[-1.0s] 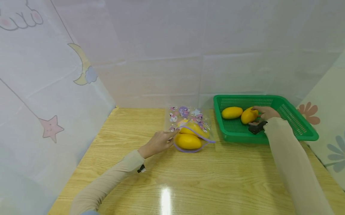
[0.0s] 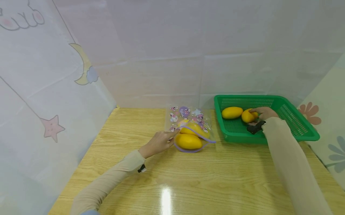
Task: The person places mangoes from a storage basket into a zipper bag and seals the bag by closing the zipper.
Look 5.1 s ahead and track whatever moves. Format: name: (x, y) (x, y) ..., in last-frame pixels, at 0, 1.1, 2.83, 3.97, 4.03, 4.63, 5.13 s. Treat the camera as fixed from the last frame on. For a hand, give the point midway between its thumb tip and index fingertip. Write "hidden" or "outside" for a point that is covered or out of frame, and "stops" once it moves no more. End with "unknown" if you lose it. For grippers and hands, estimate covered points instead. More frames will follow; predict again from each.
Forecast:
yellow mango: (250, 115) (251, 113) (252, 111) (253, 110) stops
right hand: (261, 114) (261, 113) (260, 103) unknown

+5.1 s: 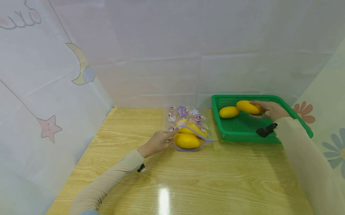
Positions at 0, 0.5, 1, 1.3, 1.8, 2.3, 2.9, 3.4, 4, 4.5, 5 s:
yellow mango: (249, 107) (248, 106) (248, 106) (247, 105) (246, 105) (245, 105) (244, 107) (241, 107) (238, 109) (236, 110) (232, 112)

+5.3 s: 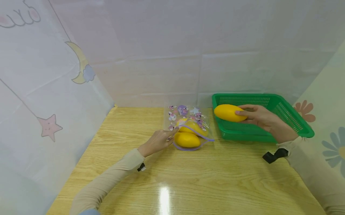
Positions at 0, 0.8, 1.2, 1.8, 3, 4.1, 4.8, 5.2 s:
yellow mango: (230, 113) (224, 118) (221, 120) (216, 124) (208, 131) (199, 139) (194, 143) (192, 145)
right hand: (242, 111) (235, 116) (232, 118) (227, 122) (218, 129) (209, 137) (202, 141) (200, 142)

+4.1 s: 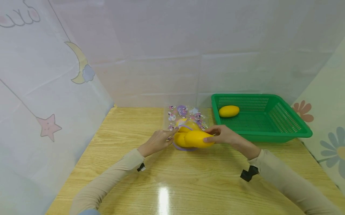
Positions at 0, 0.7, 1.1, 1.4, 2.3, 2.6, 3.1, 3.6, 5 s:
yellow mango: (199, 139) (193, 143) (192, 144) (191, 145) (189, 144) (188, 144) (188, 143) (188, 144) (186, 142)
yellow mango: (185, 140) (185, 140) (185, 140) (185, 140) (186, 135) (186, 135) (186, 133) (185, 134) (186, 130)
right hand: (208, 136) (202, 141) (200, 142) (198, 142) stops

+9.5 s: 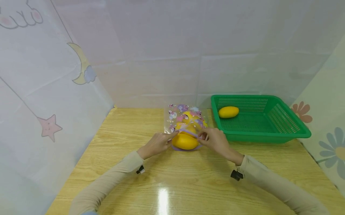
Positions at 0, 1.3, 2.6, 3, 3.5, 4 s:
right hand: (202, 140) (207, 129) (217, 111) (222, 108) (225, 103) (230, 99)

